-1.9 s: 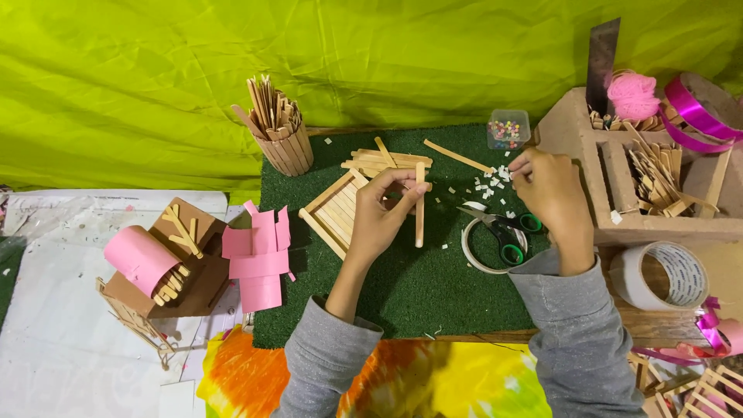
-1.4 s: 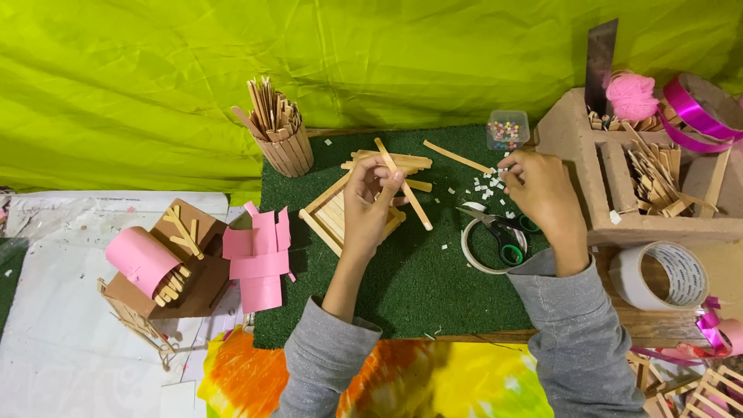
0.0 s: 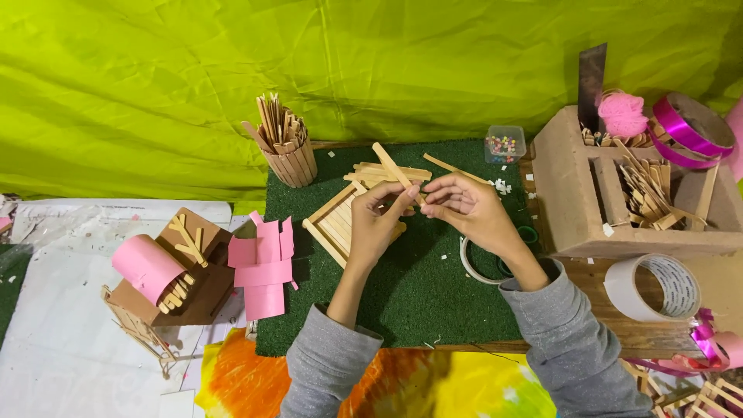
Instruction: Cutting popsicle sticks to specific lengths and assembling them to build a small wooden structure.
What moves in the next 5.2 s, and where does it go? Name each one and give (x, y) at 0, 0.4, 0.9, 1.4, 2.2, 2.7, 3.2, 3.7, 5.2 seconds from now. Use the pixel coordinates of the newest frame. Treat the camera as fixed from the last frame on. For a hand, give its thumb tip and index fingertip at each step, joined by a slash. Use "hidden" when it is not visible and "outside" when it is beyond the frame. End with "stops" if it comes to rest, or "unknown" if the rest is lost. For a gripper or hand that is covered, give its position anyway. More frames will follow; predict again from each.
right hand: (427, 212)/(426, 188) (422, 208)/(417, 203) (421, 211)/(419, 214) (420, 213)/(418, 215) (419, 215)/(419, 218) (418, 217)/(419, 215) (419, 215)/(419, 215) (421, 216)/(419, 220) (436, 196)/(448, 192)

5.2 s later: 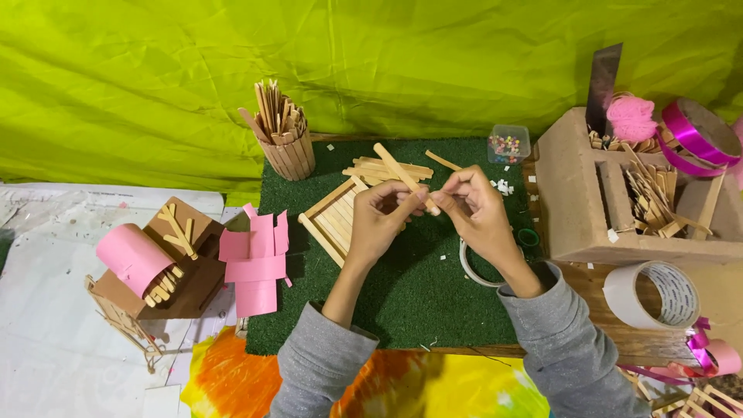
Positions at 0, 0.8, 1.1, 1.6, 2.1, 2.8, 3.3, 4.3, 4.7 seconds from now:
wooden popsicle stick: (406, 179) (423, 224) stops
left hand: (425, 195)/(426, 193) (433, 222)/(438, 207) (438, 219)/(439, 193) stops
right hand: (439, 194)/(451, 191) (443, 195)/(446, 181) (440, 192)/(439, 182) (438, 186)/(437, 184) (438, 185)/(438, 185) (438, 185)/(437, 186) (439, 186)/(440, 187) (445, 185)/(437, 184) (440, 190)/(434, 187)

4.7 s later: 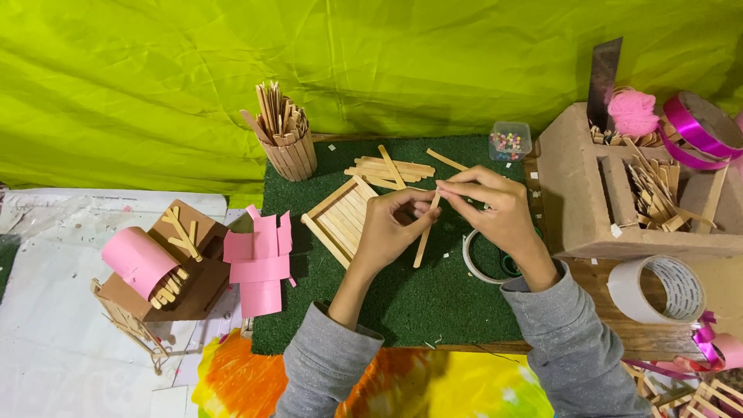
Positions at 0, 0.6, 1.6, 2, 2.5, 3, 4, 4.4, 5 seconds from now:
wooden popsicle stick: (427, 228) (427, 229) (428, 227) (422, 220) (409, 185) (409, 178) (401, 179) stops
left hand: (440, 214)/(438, 193) (442, 216)/(438, 194) (439, 215)/(438, 193) (438, 209)/(437, 188) (417, 191)/(414, 165) (425, 185)/(433, 185) (410, 184)/(411, 176) stops
right hand: (442, 189)/(435, 186) (443, 192)/(437, 188) (446, 190)/(439, 185) (452, 193)/(443, 184) (448, 190)/(445, 187) (431, 207)/(428, 214) (415, 220)/(413, 216) (413, 225)/(412, 225) (416, 224)/(417, 225)

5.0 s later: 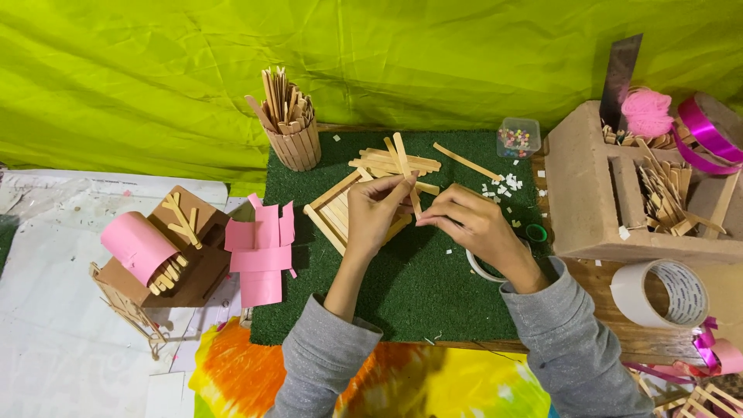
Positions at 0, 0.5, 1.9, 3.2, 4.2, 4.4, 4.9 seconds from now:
wooden popsicle stick: (407, 175) (408, 175) (408, 176) (379, 241) (370, 242) (375, 244) (377, 246)
left hand: (414, 181)/(416, 176) (416, 181)/(417, 174) (417, 179)/(415, 166) (344, 269)/(344, 259) (340, 281)/(315, 258) (350, 283)/(316, 258) (353, 279)/(310, 256)
right hand: (419, 219)/(420, 220) (419, 219)/(419, 219) (482, 178)/(484, 173) (413, 224)/(408, 212) (406, 225)/(410, 205) (408, 221)/(414, 201) (404, 219)/(411, 203)

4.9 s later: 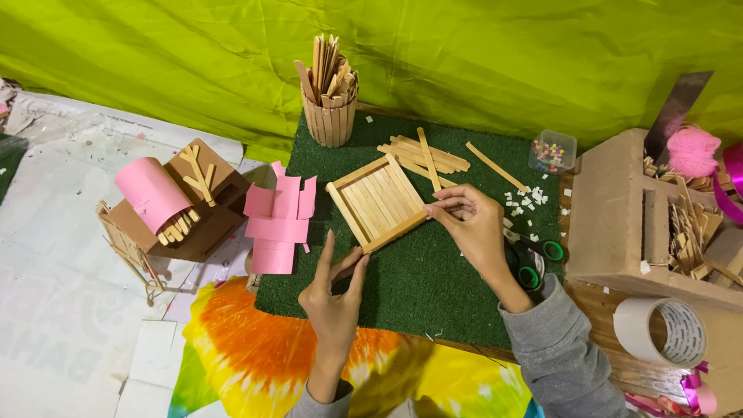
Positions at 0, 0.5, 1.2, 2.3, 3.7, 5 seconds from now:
wooden popsicle stick: (428, 160) (428, 160) (428, 160) (435, 156) (445, 162) (444, 171)
left hand: (366, 262)/(329, 232) (363, 262)/(329, 234) (362, 260)/(334, 234) (405, 176)/(410, 161) (442, 152)/(446, 140) (447, 172)/(450, 146)
right hand: (425, 211)/(435, 196) (423, 212)/(430, 201) (423, 214)/(427, 206) (443, 193)/(453, 181) (457, 184)/(450, 174) (453, 199)/(446, 177)

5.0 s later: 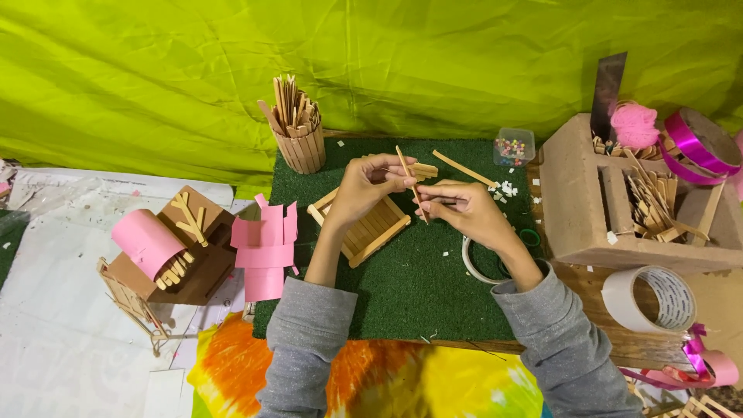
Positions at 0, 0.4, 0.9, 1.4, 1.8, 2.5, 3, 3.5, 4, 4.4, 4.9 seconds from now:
wooden popsicle stick: (412, 183) (415, 187) (419, 185) (419, 186) (423, 181) (417, 185) (420, 185) (423, 182) (423, 190) stops
left hand: (416, 184)/(416, 160) (421, 188)/(420, 163) (426, 193)/(425, 165) (425, 190)/(423, 164) (426, 191)/(422, 162) (422, 195)/(420, 167) (423, 196)/(422, 168) (425, 198)/(425, 171) (426, 200)/(427, 174) (429, 199)/(430, 178) (429, 200)/(432, 179)

